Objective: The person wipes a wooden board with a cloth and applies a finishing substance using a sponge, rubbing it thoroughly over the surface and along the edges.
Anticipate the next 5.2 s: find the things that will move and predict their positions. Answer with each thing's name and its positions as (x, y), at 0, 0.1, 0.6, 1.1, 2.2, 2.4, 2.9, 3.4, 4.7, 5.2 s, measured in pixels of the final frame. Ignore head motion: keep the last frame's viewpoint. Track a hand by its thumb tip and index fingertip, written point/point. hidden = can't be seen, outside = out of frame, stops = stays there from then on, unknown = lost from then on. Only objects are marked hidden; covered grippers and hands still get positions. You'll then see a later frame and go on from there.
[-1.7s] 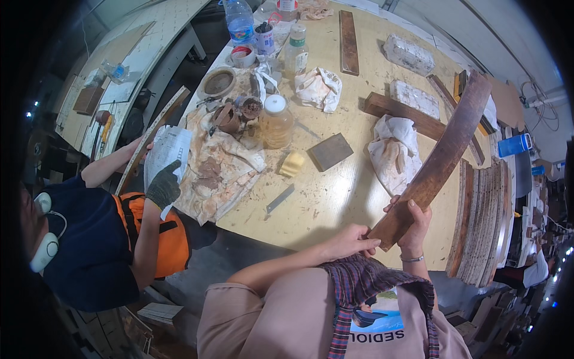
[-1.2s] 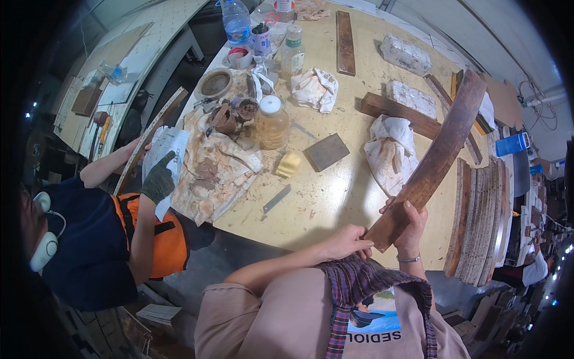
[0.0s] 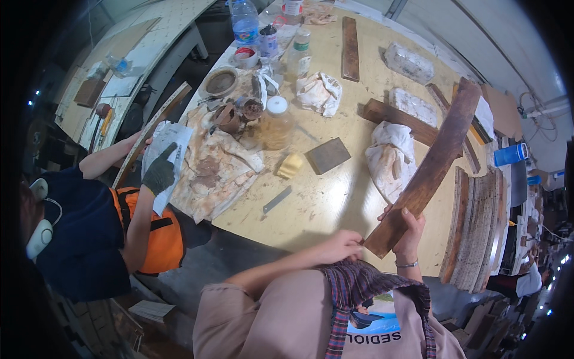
dark wooden board with pale speckled edge: (438, 167) (443, 169) (438, 168) (424, 156) (420, 151) (421, 153) (410, 149) (392, 147) (376, 149) (369, 149)
left hand: (360, 248)/(363, 244) (302, 219)/(309, 212) (182, 170)/(179, 154) (177, 164)/(177, 155) (330, 242)/(341, 235) (341, 240)/(348, 236) stops
right hand: (406, 209)/(399, 202) (410, 213)/(405, 206) (408, 219)/(403, 213) (400, 210)/(395, 205) (396, 210)/(390, 204) (396, 216)/(392, 211) (391, 221)/(389, 214) (386, 223)/(384, 218) (385, 231)/(386, 230) (383, 231)/(385, 234)

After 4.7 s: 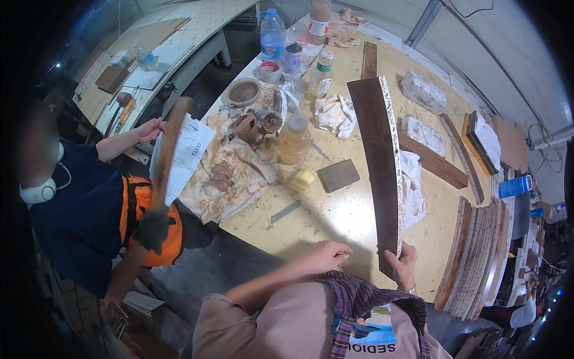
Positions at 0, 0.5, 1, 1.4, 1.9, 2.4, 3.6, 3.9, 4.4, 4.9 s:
dark wooden board with pale speckled edge: (384, 172) (377, 172) (381, 176) (441, 175) (411, 209) (404, 238) (385, 270) (372, 263) (391, 280) (417, 245)
left hand: (345, 257)/(349, 252) (345, 256)/(349, 252) (357, 249)/(362, 244) (389, 250)/(387, 235) (355, 258)/(347, 259) (353, 266)/(337, 267) (345, 278)/(329, 273) (318, 276)/(304, 271) (364, 238)/(359, 230) (381, 196)/(392, 171)
right hand: (386, 251)/(386, 251) (384, 252)/(385, 254) (386, 259)/(386, 258) (408, 231)/(398, 225) (408, 227)/(406, 222) (439, 223)/(440, 220) (409, 252)/(414, 255) (450, 239)/(450, 239) (403, 282)/(406, 286) (421, 280)/(414, 289)

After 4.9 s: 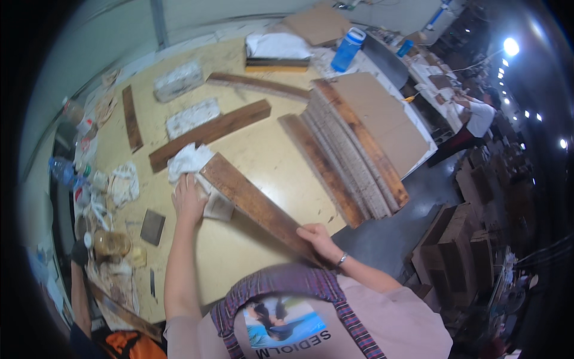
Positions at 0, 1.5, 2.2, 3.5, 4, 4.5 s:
dark wooden board with pale speckled edge: (260, 208) (256, 156) (247, 152) (242, 158) (244, 163) (248, 152)
large stained white cloth: (199, 178) (207, 193) stops
left hand: (204, 200)/(191, 175) (273, 218)/(252, 186) (226, 216)/(197, 185) (150, 181)/(143, 135) (154, 210)/(130, 163) (258, 253)/(223, 223)
right hand: (297, 230)/(302, 241) (265, 207)/(249, 208) (242, 228)/(230, 200) (243, 229)/(232, 206) (243, 228)/(230, 203) (242, 243)/(226, 217)

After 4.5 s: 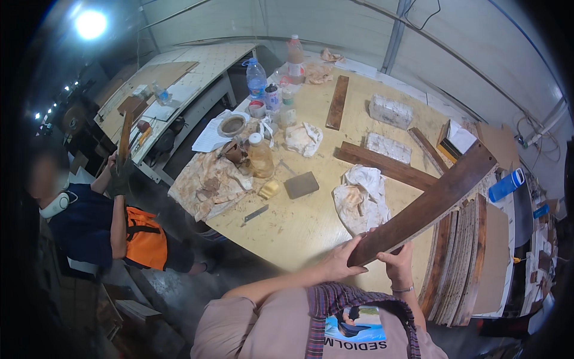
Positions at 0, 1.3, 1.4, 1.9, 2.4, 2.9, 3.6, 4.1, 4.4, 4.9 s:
dark wooden board with pale speckled edge: (426, 206) (379, 215) (383, 217) (401, 235) (409, 215) (401, 213) (420, 188) (420, 186) (415, 193) (411, 181)
large stained white cloth: (361, 199) (361, 199) (361, 199) (366, 201) (351, 213) (366, 209) (361, 268) (340, 256) (356, 215) (364, 217)
left hand: (364, 272)/(363, 233) (344, 249)/(349, 247) (354, 242)/(358, 246) (356, 213)/(362, 188) (335, 219)/(342, 213) (347, 219)/(353, 211) (346, 274)/(359, 276) (332, 244)/(348, 239) (348, 211)/(359, 198) (357, 250)/(363, 245)
right hand: (375, 255)/(380, 231) (373, 224)/(366, 221) (382, 221)/(375, 220) (413, 235)/(393, 230) (419, 229)/(396, 221) (417, 226)/(389, 219) (441, 194)/(417, 187) (447, 191)/(421, 179) (441, 196)/(416, 183) (422, 203)/(397, 189)

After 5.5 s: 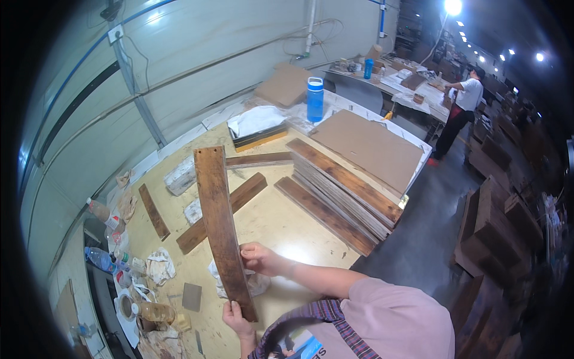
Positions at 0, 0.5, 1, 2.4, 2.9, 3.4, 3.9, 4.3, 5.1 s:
dark wooden board with pale speckled edge: (222, 238) (254, 273) (313, 288) (326, 214) stops
large stained white cloth: (238, 280) (238, 280) (238, 280) (238, 280) (238, 280) (237, 273) (235, 282) (209, 281) (282, 276)
glossy brown wooden board: (235, 197) (235, 197) (235, 197) (235, 197) (215, 215) (217, 236) (244, 271) (272, 288) (315, 272)
left hand: (234, 300)/(239, 305) (216, 326)/(214, 327) (254, 275)/(251, 275) (259, 297)/(249, 282) (260, 298)/(250, 284) (258, 297)/(251, 285) (236, 293)/(232, 283) (212, 280)/(216, 276) (285, 294)/(288, 283)
right hand: (241, 252)/(226, 250) (278, 223)/(275, 218) (342, 274)/(346, 274) (279, 216)/(276, 203) (258, 199)/(252, 185) (274, 232)/(276, 217) (293, 260)/(293, 259) (337, 268)/(341, 267) (326, 276)/(321, 274)

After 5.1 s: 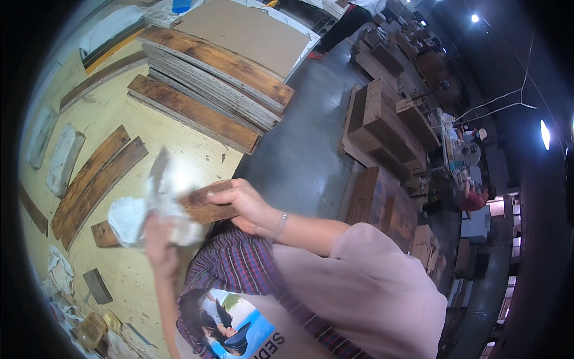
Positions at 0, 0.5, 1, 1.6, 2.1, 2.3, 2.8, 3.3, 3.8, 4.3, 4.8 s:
large stained white cloth: (157, 214) (180, 208) (135, 262) (70, 244) (123, 204) (165, 244) (99, 266) stops
glossy brown wooden board: (184, 208) (144, 223) (198, 231) (202, 192) (113, 160) (109, 120) (79, 176) (75, 226) (78, 222) (76, 192) (92, 231)
yellow sponge: (111, 321) (111, 321) (111, 321) (111, 321) (111, 321) (111, 321) (111, 321) (113, 324) (75, 269) (114, 269) (57, 261)
left hand: (171, 234)/(169, 217) (191, 219)/(182, 194) (155, 259)/(137, 256) (82, 242)/(77, 235) (146, 202)/(145, 176) (155, 248)/(147, 232) (132, 251)/(135, 245) (115, 321)/(108, 327) (88, 276)/(67, 275) (139, 283)/(111, 276) (66, 262)/(55, 264)
right hand: (209, 194)/(202, 193) (211, 222)/(195, 210) (264, 208)/(260, 197) (222, 198)/(223, 214) (114, 124)/(107, 169) (122, 71)/(95, 113) (78, 121)/(62, 160) (84, 215)/(87, 218) (72, 222)/(74, 227) (65, 190)/(69, 198) (94, 225)/(99, 230)

